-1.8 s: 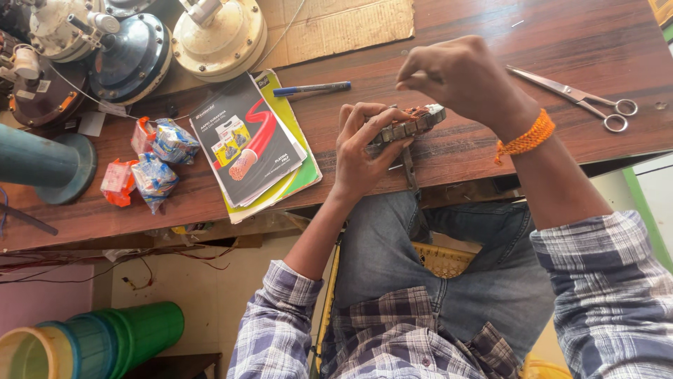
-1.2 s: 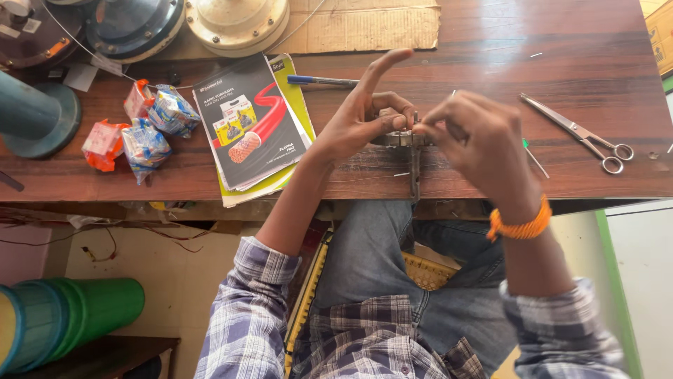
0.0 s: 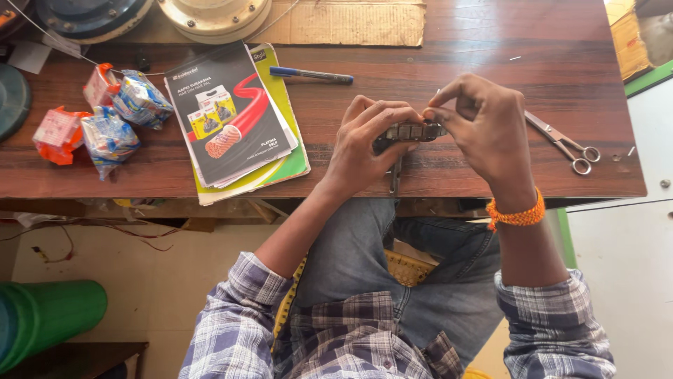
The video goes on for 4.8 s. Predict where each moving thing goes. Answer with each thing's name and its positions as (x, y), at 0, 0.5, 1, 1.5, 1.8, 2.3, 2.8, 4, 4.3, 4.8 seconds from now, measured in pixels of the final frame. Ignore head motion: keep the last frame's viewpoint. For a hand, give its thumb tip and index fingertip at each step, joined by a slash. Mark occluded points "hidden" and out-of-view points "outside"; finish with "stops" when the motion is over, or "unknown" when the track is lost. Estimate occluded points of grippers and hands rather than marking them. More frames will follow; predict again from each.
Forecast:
metal fan stator with copper windings and shaft: (406, 133) (408, 134) (412, 134) (418, 135) (419, 135) (418, 135) (419, 135) (424, 138) (418, 139) (404, 119)
left hand: (415, 147)/(414, 115) (416, 120)/(412, 36) (402, 121)/(426, 59) (430, 154)/(433, 109) (430, 146)/(431, 118) (433, 148)/(428, 113) (440, 147)/(423, 96) (435, 152)/(444, 120) (427, 153)/(432, 116) (416, 94)/(405, 35)
right hand: (430, 109)/(437, 102) (420, 107)/(428, 103) (404, 155)/(412, 156) (446, 156)/(452, 158) (454, 140)/(465, 143) (436, 110)/(448, 110) (434, 94)/(450, 94) (482, 138)/(492, 142) (455, 121)/(466, 123) (416, 82)/(423, 77)

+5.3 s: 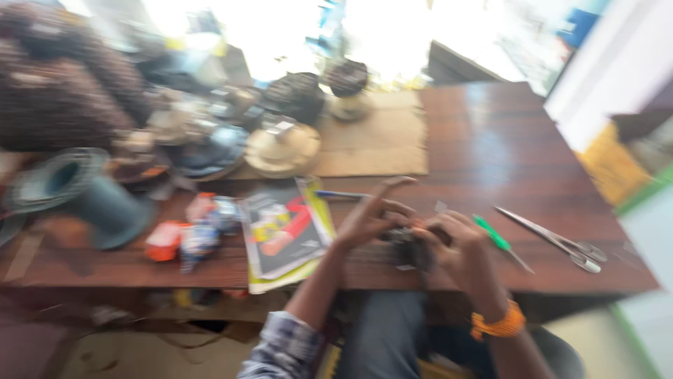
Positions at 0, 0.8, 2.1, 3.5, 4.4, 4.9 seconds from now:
metal fan stator with copper windings and shaft: (405, 238) (420, 236) (424, 241) (431, 239) stops
left hand: (407, 222)/(412, 176) (411, 231)/(409, 182) (436, 248)/(430, 224) (442, 246)/(437, 225) (433, 218)/(423, 182) (430, 229)/(432, 210)
right hand: (420, 232)/(427, 228) (421, 253)/(425, 253) (444, 226)/(450, 226) (468, 239)/(479, 243) (432, 202)/(443, 201) (437, 257)/(444, 265)

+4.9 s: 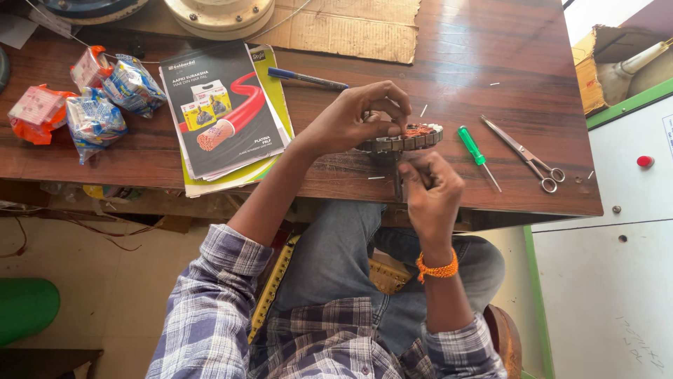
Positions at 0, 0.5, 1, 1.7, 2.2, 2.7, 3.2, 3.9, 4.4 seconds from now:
left hand: (402, 131)/(409, 108) (416, 154)/(419, 129) (418, 157)/(414, 112) (403, 134)/(414, 114) (417, 154)/(416, 128) (417, 155)/(415, 127) (411, 122)/(408, 66) (417, 156)/(416, 123) (409, 154)/(417, 127)
right hand: (401, 163)/(407, 173) (455, 145)/(462, 154) (429, 111)/(440, 106) (407, 163)/(410, 166) (452, 154)/(455, 161) (438, 117)/(444, 117) (417, 104)/(429, 104) (414, 168)/(419, 175) (437, 140)/(445, 144)

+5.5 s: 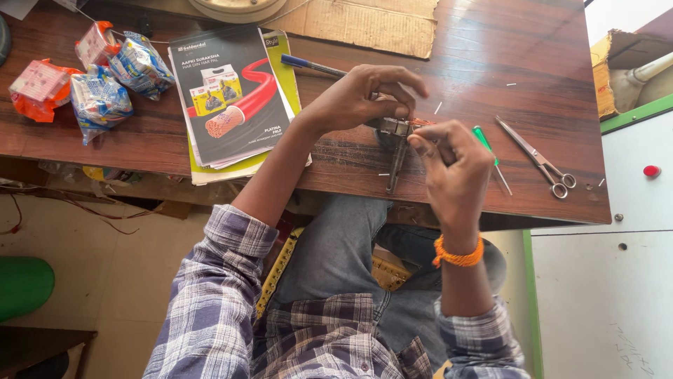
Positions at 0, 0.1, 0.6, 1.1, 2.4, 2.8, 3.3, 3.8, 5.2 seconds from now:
metal fan stator with copper windings and shaft: (402, 128) (408, 129) (397, 128) (418, 120) (418, 120) (418, 120) (418, 120) (426, 127) (427, 122)
left hand: (407, 115)/(426, 88) (405, 113)/(419, 101) (401, 140)/(415, 114) (350, 127)/(367, 69) (399, 61)/(399, 40) (397, 82)/(402, 74) (418, 152)/(428, 87) (430, 140)/(440, 108) (468, 110)/(476, 32)
right hand: (413, 137)/(421, 136) (404, 149)/(407, 153) (436, 163)/(437, 144) outside (456, 269)/(449, 262) (470, 291)/(463, 283) (448, 209)/(448, 196) (437, 163)/(433, 168) (456, 88)/(483, 90)

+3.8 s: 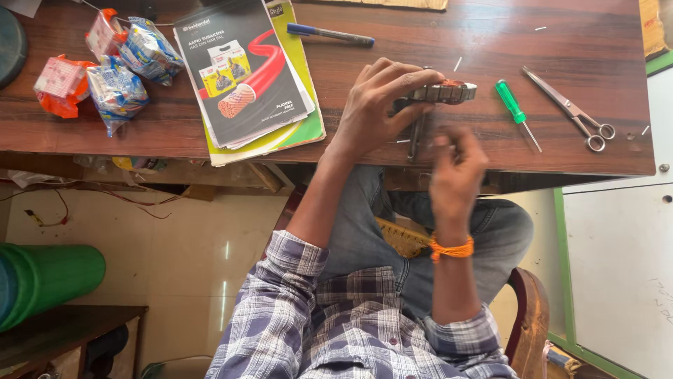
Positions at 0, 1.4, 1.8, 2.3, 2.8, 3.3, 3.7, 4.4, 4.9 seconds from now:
left hand: (430, 108)/(437, 73) (467, 72)/outside (442, 76)/outside (435, 83)/outside (439, 85)/(478, 1) (450, 111)/(457, 78) (451, 109)/(457, 76) (454, 73)/outside (444, 77)/(473, 3)
right hand: (439, 131)/(436, 136) (454, 49)/(483, 48) (454, 91)/(463, 85) (446, 107)/(447, 106) (430, 140)/(427, 139) (481, 138)/(483, 133) (488, 62)/(495, 57) (464, 35)/(472, 33) (443, 101)/(451, 101)

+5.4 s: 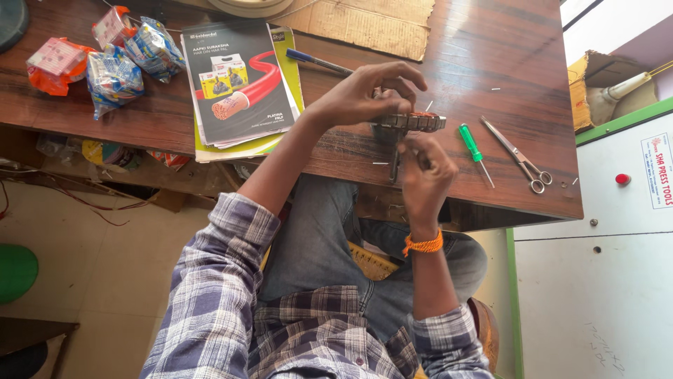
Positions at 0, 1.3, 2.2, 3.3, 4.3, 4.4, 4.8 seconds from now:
left hand: (404, 110)/(428, 80) (417, 108)/(426, 37) (424, 135)/(427, 108) (420, 113)/(437, 52) (422, 139)/(428, 112) (421, 138)/(427, 111) (420, 109)/(410, 74)
right hand: (404, 147)/(406, 150) (426, 95)/(435, 94) (451, 144)/(456, 148) (425, 106)/(432, 107) (449, 110)/(457, 115) (444, 105)/(451, 109) (427, 91)/(433, 90)

